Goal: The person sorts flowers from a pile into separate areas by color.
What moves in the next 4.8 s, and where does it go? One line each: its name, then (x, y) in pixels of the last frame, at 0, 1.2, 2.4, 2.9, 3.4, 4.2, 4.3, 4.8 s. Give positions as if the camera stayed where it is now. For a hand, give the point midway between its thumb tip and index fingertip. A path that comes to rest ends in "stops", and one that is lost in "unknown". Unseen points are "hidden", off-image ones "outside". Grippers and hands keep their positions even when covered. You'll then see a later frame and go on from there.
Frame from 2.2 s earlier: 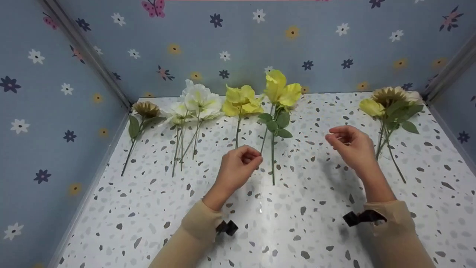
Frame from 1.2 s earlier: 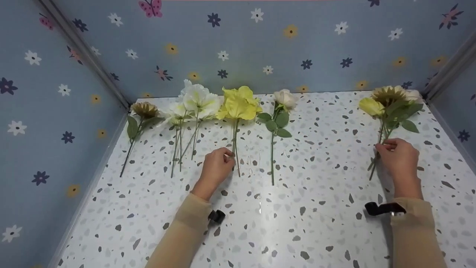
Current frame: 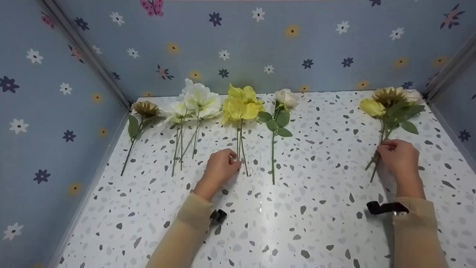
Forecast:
beige sunflower with leaf: (385, 116) (329, 82) (307, 95) (307, 91) (246, 69) (147, 111) (150, 113) (153, 116)
left hand: (233, 156) (253, 149) (281, 173) (270, 164) (208, 133) (132, 153) (133, 157) (135, 165)
right hand: (375, 141) (313, 127) (287, 142) (295, 137) (365, 125) (399, 145) (397, 145) (390, 145)

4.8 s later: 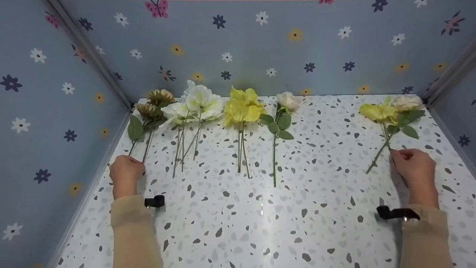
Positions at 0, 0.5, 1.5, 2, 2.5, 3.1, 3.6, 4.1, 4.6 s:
pale pink rose: (398, 124) (398, 124) (414, 123) (438, 95) (371, 82) (316, 96) (315, 100) (315, 104) (309, 102)
left hand: (136, 166) (138, 164) (140, 161) (150, 145) (223, 139) (274, 169) (283, 177) (281, 177) (280, 173)
right hand: (391, 149) (380, 145) (394, 143) (402, 120) (341, 120) (297, 141) (289, 150) (286, 154) (284, 156)

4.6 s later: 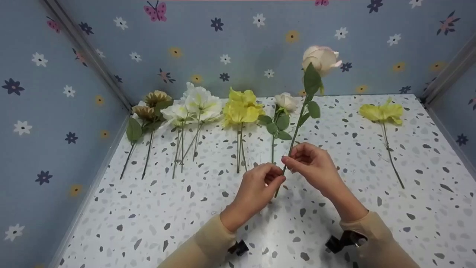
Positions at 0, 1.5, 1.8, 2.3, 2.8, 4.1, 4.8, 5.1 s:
pale pink rose: (306, 103) (284, 124) stops
yellow iris flower: (384, 124) (384, 124) (384, 124) (388, 123) (376, 102) (312, 100) (316, 101) (291, 89)
left hand: (278, 172) (275, 162) (276, 165) (277, 166) (277, 154) (293, 168) (289, 164) (267, 150)
right hand: (282, 156) (383, 150) (381, 150) (381, 149) (358, 130) (296, 140) (296, 139) (299, 138)

